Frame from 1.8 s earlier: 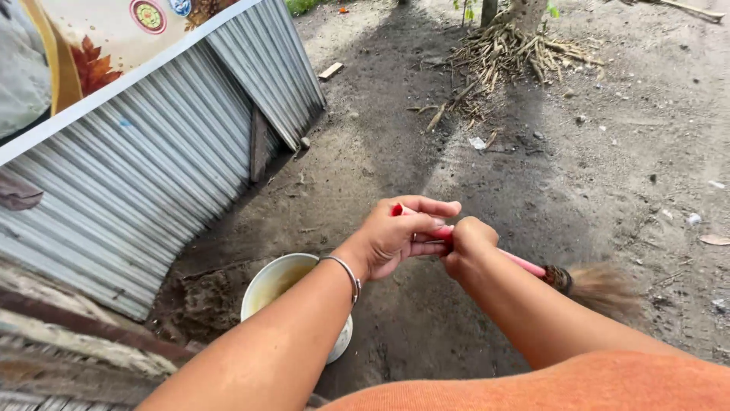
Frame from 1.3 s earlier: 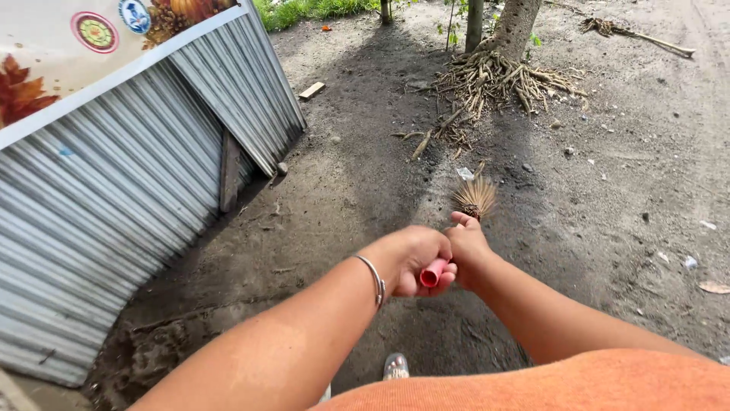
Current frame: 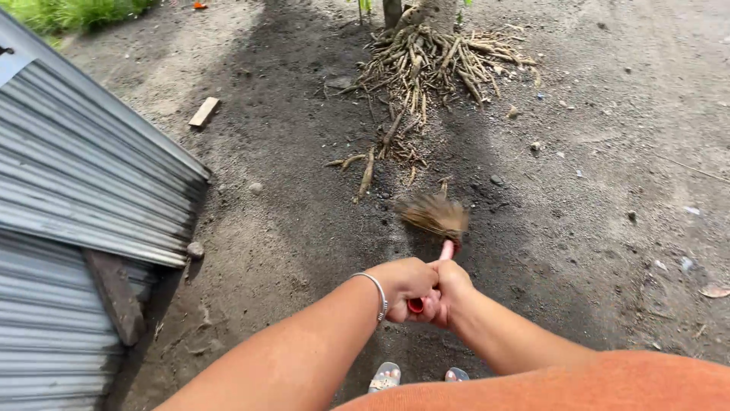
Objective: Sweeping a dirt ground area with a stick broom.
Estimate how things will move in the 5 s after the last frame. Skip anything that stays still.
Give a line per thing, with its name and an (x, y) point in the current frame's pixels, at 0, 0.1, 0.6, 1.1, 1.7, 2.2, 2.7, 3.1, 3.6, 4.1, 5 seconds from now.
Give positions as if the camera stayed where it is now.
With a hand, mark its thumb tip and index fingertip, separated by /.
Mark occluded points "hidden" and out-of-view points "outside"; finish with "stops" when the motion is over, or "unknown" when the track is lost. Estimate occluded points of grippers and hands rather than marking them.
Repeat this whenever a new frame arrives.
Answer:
stick broom with pink handle: (449, 244) (464, 240) (436, 189) (628, 352) (621, 316) outside outside outside outside outside (695, 148)
clear bluish plastic wrapper: (437, 240) (437, 240) (437, 240) (437, 240) (437, 240) outside outside stops
left hand: (433, 283)/(438, 285) (418, 268)/(415, 275) (447, 235)/(454, 239) (539, 330)/(516, 335) (620, 341)/(626, 357) outside outside outside outside outside (710, 175)/(712, 180)
right hand: (419, 264)/(419, 277) (413, 254)/(411, 260) (431, 218)/(430, 234) (537, 314)/(528, 319) (591, 320)/(593, 342) outside outside outside outside outside (698, 177)/(690, 179)

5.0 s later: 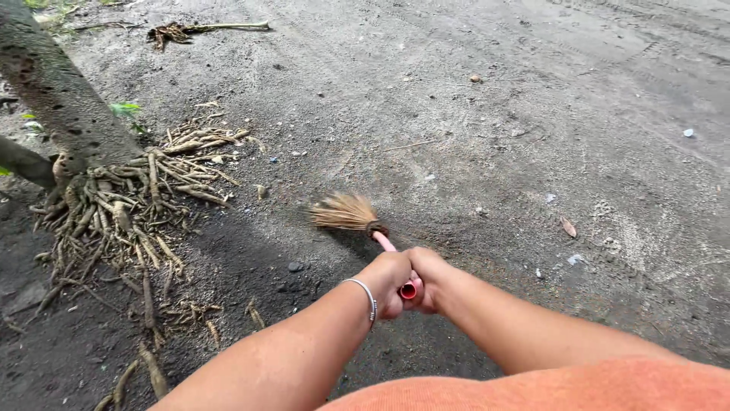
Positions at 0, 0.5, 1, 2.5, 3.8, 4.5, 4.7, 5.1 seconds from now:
stick broom with pink handle: (380, 236) (491, 178) (568, 203) outside (661, 99) outside outside outside
left hand: (405, 255)/(409, 260) (473, 213)/(475, 225) (552, 233)/(560, 235) outside (681, 143)/(690, 150) outside outside outside
right hand: (401, 258)/(397, 266) (454, 211)/(449, 216) (562, 213)/(540, 221) (722, 191)/(724, 203) (674, 125)/(671, 135) outside outside outside

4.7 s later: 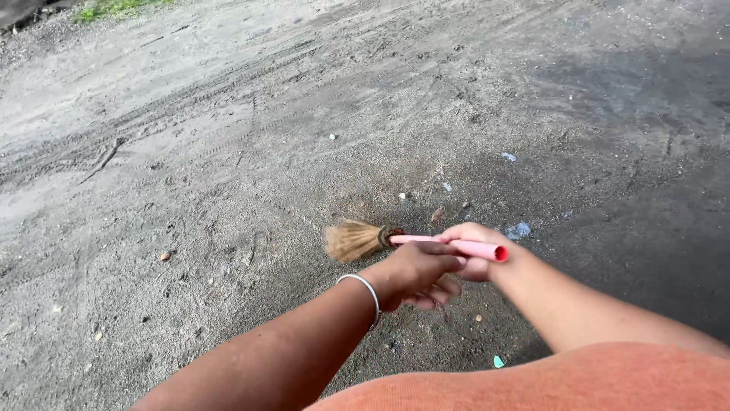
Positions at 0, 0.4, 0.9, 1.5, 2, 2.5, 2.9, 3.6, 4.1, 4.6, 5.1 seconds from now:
stick broom with pink handle: (404, 240) (548, 189) (565, 278) (643, 245) outside outside (571, 308) (446, 184) (491, 138) (585, 193) (693, 170)
left hand: (463, 249)/(469, 271) (452, 258)/(455, 263) (518, 210)/(523, 214) (496, 255)/(506, 257) (466, 362)/(482, 368) (532, 372)/(542, 380) (625, 322)/(635, 349) (436, 172)/(441, 181) (448, 142)/(456, 151) (513, 144)/(522, 152) (637, 151)/(642, 160)
right hand: (442, 237)/(433, 244) (555, 222)/(557, 217) (665, 284)/(655, 295) (674, 297)/(676, 302) outside outside (642, 373)/(619, 357) (465, 188)/(458, 189) (492, 175)/(493, 167) (643, 201)/(639, 205) outside

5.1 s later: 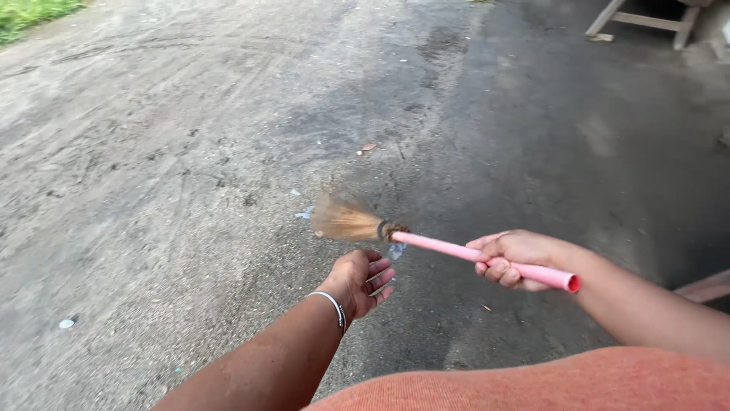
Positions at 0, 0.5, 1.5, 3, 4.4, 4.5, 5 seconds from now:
stick broom with pink handle: (422, 242) (475, 199) (382, 144) (368, 143) (499, 101) (497, 109) (502, 179)
left hand: (374, 254)/(384, 256) (399, 239)/(406, 242) (402, 167)/(399, 168) (399, 149)/(409, 150) (530, 142)/(536, 149) (524, 154)/(530, 161) (492, 242)/(485, 250)
right hand: (482, 258)/(467, 249) (509, 217)/(507, 217) (389, 159)/(390, 160) (403, 150)/(402, 152) (522, 124)/(524, 128) (509, 136)/(514, 133) (454, 206)/(461, 215)

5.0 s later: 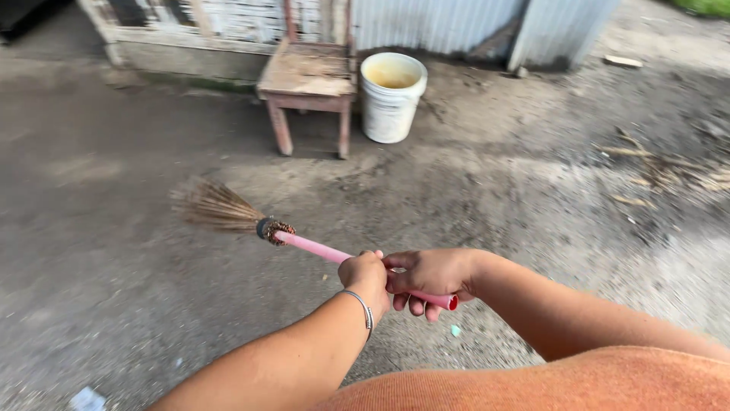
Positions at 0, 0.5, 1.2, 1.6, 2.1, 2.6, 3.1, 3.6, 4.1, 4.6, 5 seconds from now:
stick broom with pink handle: (302, 243) (550, 244) (558, 405) (404, 408) (522, 331) (530, 319) (591, 329) (712, 334) outside outside outside
left hand: (372, 254)/(379, 261) (505, 275)/(501, 266) (486, 351)/(469, 347) (495, 374)/(460, 370) (558, 362)/(553, 349) (571, 346)/(561, 328) (621, 351)/(609, 341) (726, 374)/(715, 361) outside outside outside
right hand: (385, 287)/(375, 282) (608, 317)/(586, 298) outside outside outside outside outside/(693, 410) outside outside outside outside

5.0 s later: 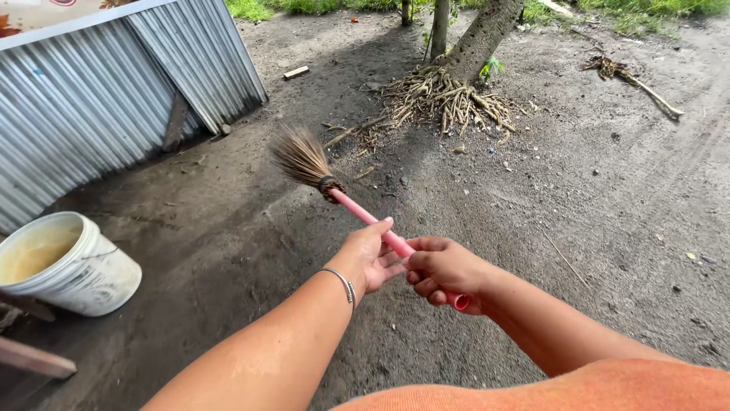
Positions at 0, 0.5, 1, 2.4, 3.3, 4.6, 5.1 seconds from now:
stick broom with pink handle: (351, 205) (332, 100) (423, 63) (429, 28) (447, 38) (472, 17) (480, 96)
left hand: (389, 222)/(393, 232) (371, 137)/(369, 146) (402, 77)/(404, 83) (396, 34)/(399, 38) (410, 26)/(413, 31) (435, 33)/(437, 37) (421, 42)/(423, 47)
right hand: (410, 261)/(400, 249) (366, 155)/(363, 158) (422, 90)/(428, 93) (439, 37)/(435, 40) (453, 39)/(448, 37) (470, 18)/(475, 13) (468, 90)/(470, 95)

